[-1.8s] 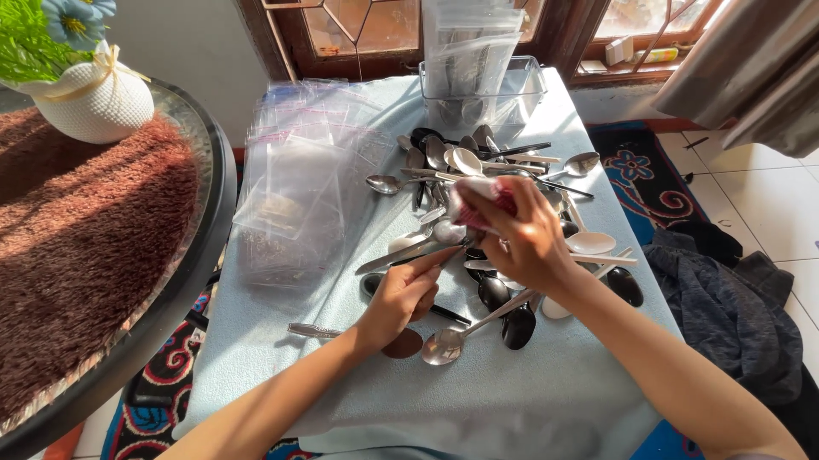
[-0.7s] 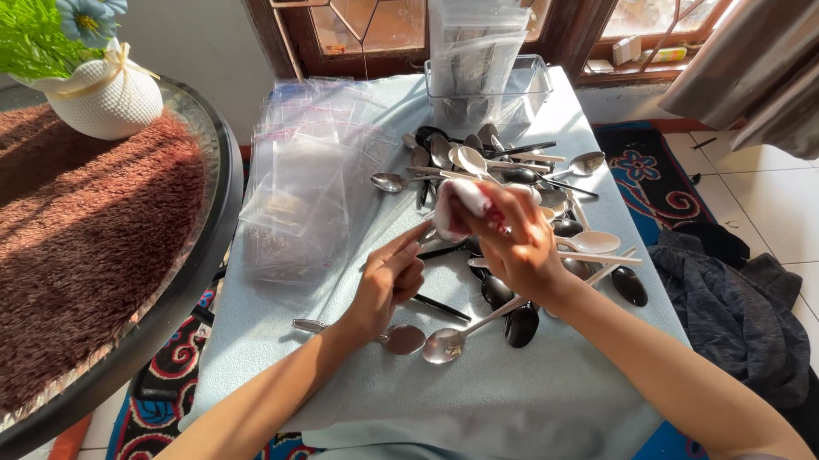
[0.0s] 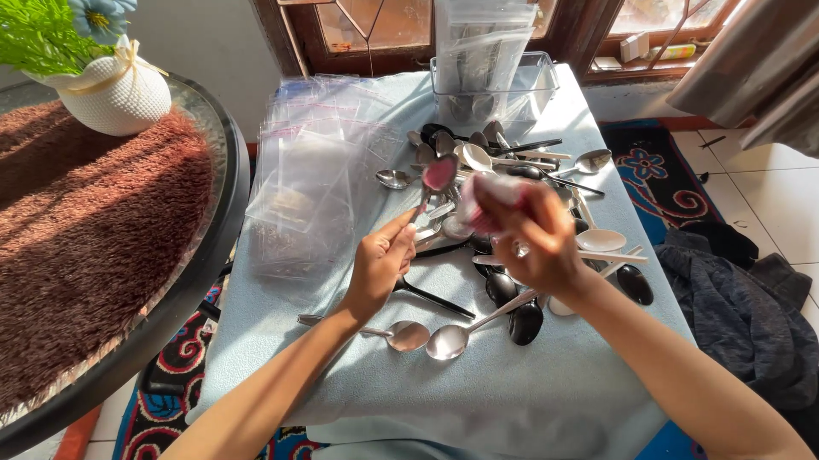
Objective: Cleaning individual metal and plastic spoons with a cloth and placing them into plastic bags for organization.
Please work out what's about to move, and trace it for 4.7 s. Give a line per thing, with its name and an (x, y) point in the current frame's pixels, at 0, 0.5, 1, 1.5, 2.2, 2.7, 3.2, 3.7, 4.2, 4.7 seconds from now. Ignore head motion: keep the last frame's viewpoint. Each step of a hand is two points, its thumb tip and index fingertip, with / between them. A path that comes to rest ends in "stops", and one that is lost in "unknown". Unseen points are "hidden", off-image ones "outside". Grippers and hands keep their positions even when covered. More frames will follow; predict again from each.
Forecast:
red and white checked cloth: (489, 202) (475, 207) (462, 217) (460, 221) (487, 193) (484, 199) (476, 210) (465, 222) (435, 247) (425, 264)
metal spoon: (424, 204) (434, 226) (434, 232) (435, 235) (437, 229) (437, 228) (436, 229) (438, 219) (435, 199) (433, 197)
left hand: (411, 231)/(424, 213) (430, 247)/(442, 226) (427, 247)/(440, 224) (436, 249)/(449, 225) (431, 252)/(442, 232) (426, 247)/(441, 226) (425, 249)/(440, 229) (423, 241)/(433, 277) (400, 227)/(439, 199) (394, 224)/(437, 199)
right hand: (510, 228)/(485, 197) (490, 229)/(467, 204) (477, 239)/(455, 213) (473, 240)/(450, 213) (496, 211)/(477, 178) (496, 219)/(475, 188) (490, 230)/(470, 198) (480, 243)/(457, 215) (453, 261)/(430, 246) (443, 275)/(417, 261)

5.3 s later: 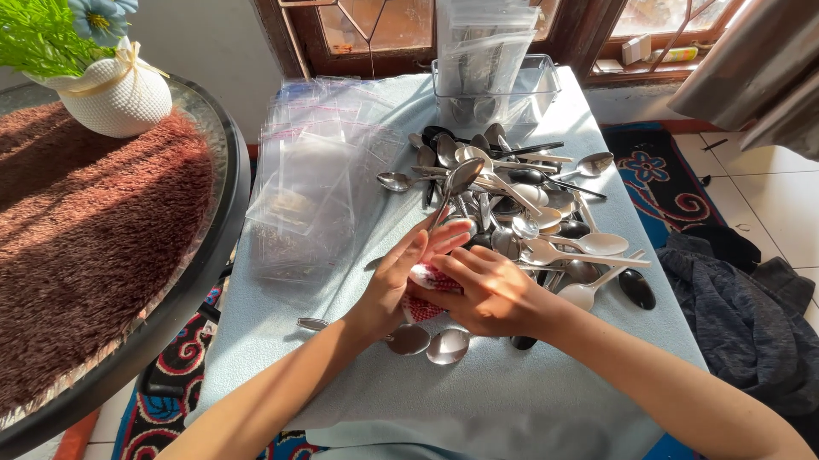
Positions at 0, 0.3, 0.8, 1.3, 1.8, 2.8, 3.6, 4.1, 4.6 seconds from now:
red and white checked cloth: (429, 290) (454, 267) (469, 272) stops
metal spoon: (444, 207) (463, 203) (514, 211) (502, 226) (538, 200) (494, 217) (473, 224) (461, 229) (450, 242)
clear plastic zip bag: hidden hidden hidden (341, 150) (378, 168) (408, 216) (426, 218) (425, 215) (435, 223)
left hand: (415, 230)/(458, 216) (407, 230)/(427, 210) (400, 183)/(399, 161) (365, 150)/(309, 108) (413, 177)/(393, 101) (473, 259)/(463, 171) (391, 207)/(407, 194) (411, 228)/(398, 200) (408, 235)/(425, 210)
right hand: (447, 295)/(416, 290) (480, 257)/(450, 238) (470, 242)/(471, 212) (490, 232)/(479, 211) (517, 197)/(505, 202) (494, 214)/(480, 195) (484, 224)/(477, 207) (494, 226)/(462, 216) (484, 258)/(469, 244)

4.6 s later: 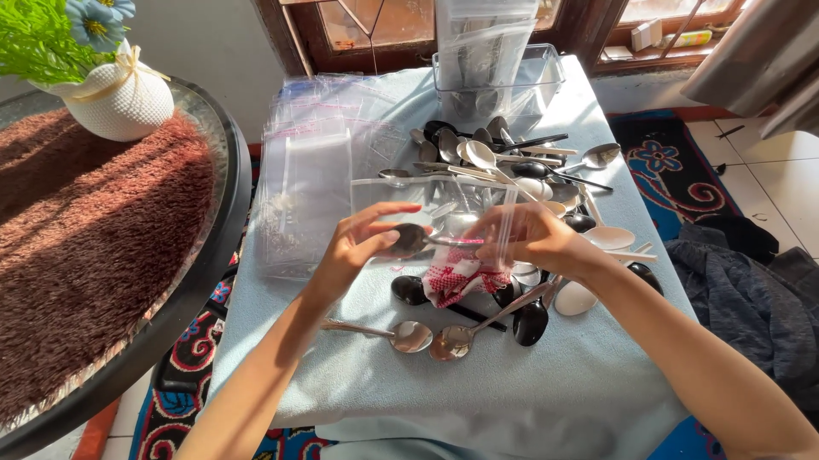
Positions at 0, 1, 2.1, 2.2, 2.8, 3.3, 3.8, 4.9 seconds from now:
red and white checked cloth: (463, 272) (463, 272) (511, 176) (511, 176) (535, 162) (532, 169) (492, 195) (463, 228)
metal spoon: (448, 240) (429, 246) (347, 202) stops
clear plastic zip bag: (433, 221) (440, 226) (347, 190) stops
metal spoon: hidden hidden (421, 241) (422, 241) (406, 211) (439, 216) (441, 230) (426, 238)
left hand: (404, 234)/(422, 208) (402, 239)/(397, 217) (413, 261)/(407, 249) (408, 258)/(403, 250) (397, 235)/(396, 223) (417, 232)/(437, 210) (426, 254)/(444, 231) (420, 249)/(436, 229)
right hand: (482, 256)/(468, 241) (473, 246)/(472, 264) (520, 183)/(518, 155) (519, 186)/(518, 155) (531, 169)/(542, 143) (521, 180)/(531, 155) (492, 220)/(480, 182) (463, 253)/(458, 219)

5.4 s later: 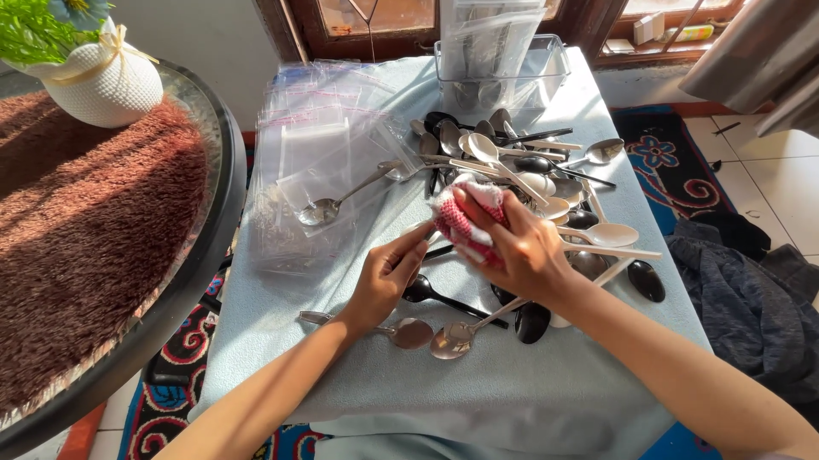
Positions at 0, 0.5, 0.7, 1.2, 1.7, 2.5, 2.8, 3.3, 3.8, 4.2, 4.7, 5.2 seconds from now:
red and white checked cloth: (468, 220) (469, 219) (496, 193) (505, 192) (500, 192) (488, 220) (480, 211) (455, 224) (453, 226) (434, 245) (427, 262) (422, 290)
metal spoon: (431, 234) (433, 239) (446, 237) (446, 234) (440, 221) (433, 210) (434, 227) (423, 234) (428, 227) (437, 202) (429, 217) (437, 213)
left hand: (424, 248)/(441, 222) (427, 252)/(442, 234) (431, 260)/(450, 243) (426, 252)/(446, 238) (421, 243)/(443, 222) (410, 237)/(430, 210) (422, 246)/(442, 222) (403, 230)/(437, 247) (399, 215)/(445, 206) (384, 206)/(441, 190) (389, 217)/(426, 190) (387, 221)/(440, 201)
right hand: (458, 248)/(472, 218) (469, 240)/(472, 219) (488, 213)/(499, 207) (495, 211)/(499, 207) (486, 213)/(498, 205) (476, 239)/(490, 224) (472, 225)/(475, 200) (466, 247)/(460, 214) (456, 253)/(443, 210) (447, 269)/(434, 237) (438, 286)/(422, 257) (437, 304)/(412, 282)

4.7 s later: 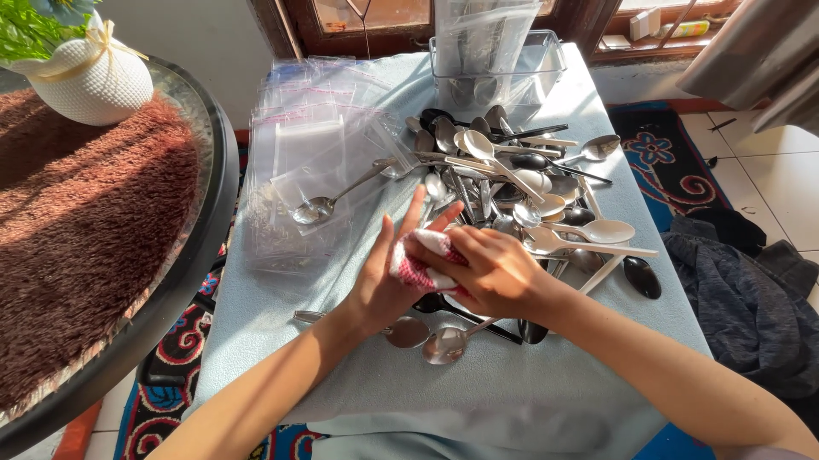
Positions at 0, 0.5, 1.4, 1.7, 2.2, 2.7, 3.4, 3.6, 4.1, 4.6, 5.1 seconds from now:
red and white checked cloth: (425, 261) (420, 289) (429, 272) (459, 231) (495, 191) (480, 206) (469, 220) (484, 191) (485, 189) (479, 197) (461, 219)
metal spoon: (426, 215) (434, 211) (438, 209) (451, 202) (457, 220) (445, 231) (434, 236) (438, 224) (437, 227) stops
left hand: (386, 215)/(423, 188) (384, 219)/(437, 198) (390, 219)/(445, 196) (420, 230)/(451, 206) (433, 248)/(453, 213) (433, 249)/(453, 221) (430, 242)/(441, 229) (427, 244)/(439, 227) stops
right hand: (435, 284)/(419, 255) (435, 303)/(410, 281) (437, 286)/(416, 262) (460, 251)/(440, 216) (492, 218)/(497, 194) (467, 219)/(468, 191) (465, 238)/(458, 208) (493, 211)/(479, 181) (491, 211)/(479, 184) (485, 216)/(495, 210) (462, 244)/(474, 227)

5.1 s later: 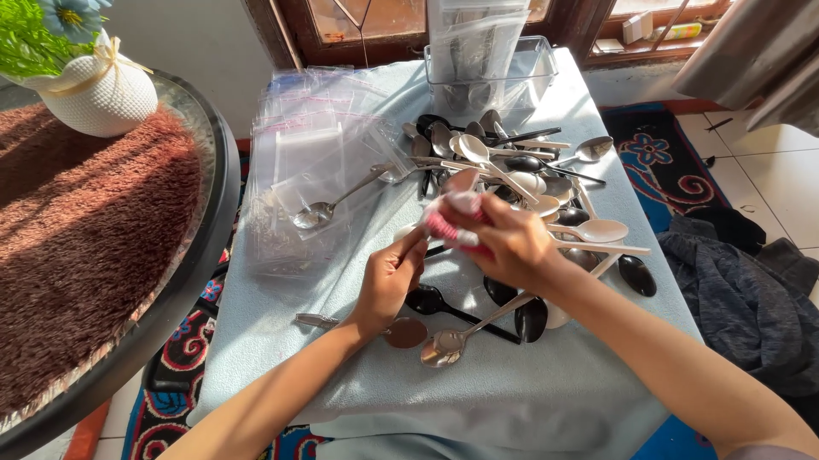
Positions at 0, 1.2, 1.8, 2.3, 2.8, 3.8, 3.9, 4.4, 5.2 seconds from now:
red and white checked cloth: (454, 221) (478, 193) (458, 215) (419, 263) (414, 277) (456, 216) (453, 216) (436, 246) (463, 213)
metal spoon: (427, 231) (433, 228) (429, 226) (443, 204) (434, 206) (423, 222) (420, 222) (430, 211) (432, 223)
left hand: (421, 246)/(435, 224) (420, 248)/(437, 228) (421, 240)/(437, 217) (377, 215)/(447, 205) (367, 215)/(435, 203) (395, 223)/(434, 214) (389, 217)/(431, 222) (420, 248)/(432, 243) (418, 253)/(434, 223)
right hand: (456, 246)/(467, 229) (480, 210)/(469, 180) (464, 238)/(476, 225) (436, 270)/(421, 254) (424, 289)/(409, 272) (459, 240)/(457, 215) (459, 241)/(450, 209) (442, 261)/(426, 239) (467, 234)/(478, 220)

